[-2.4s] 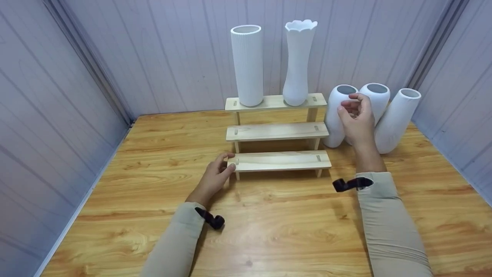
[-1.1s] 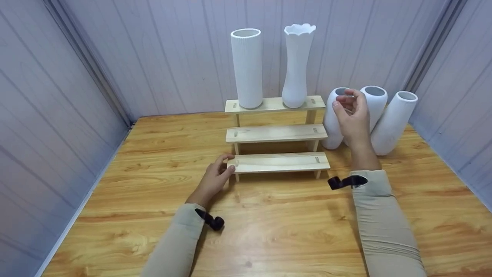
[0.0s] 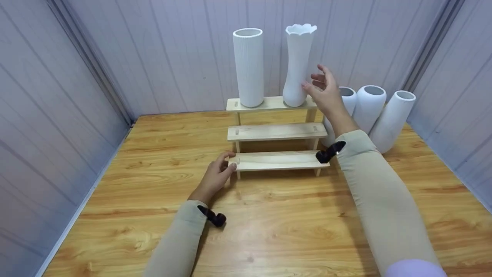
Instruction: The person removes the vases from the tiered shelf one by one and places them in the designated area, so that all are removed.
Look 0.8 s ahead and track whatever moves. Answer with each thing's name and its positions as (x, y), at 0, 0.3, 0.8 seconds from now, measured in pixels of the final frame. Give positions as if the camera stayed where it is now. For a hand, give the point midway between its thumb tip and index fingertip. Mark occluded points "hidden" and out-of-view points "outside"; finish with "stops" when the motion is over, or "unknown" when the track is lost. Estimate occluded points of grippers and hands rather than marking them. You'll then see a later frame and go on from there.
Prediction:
right hand: (307, 72) (302, 74) (293, 83)

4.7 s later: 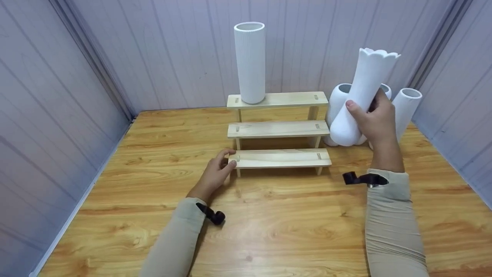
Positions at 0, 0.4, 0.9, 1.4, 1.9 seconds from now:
white scalloped-rim vase: (362, 95) (362, 102) (358, 112) (355, 120) (352, 126)
right hand: (353, 92) (353, 98) (350, 109) (347, 117) (345, 122)

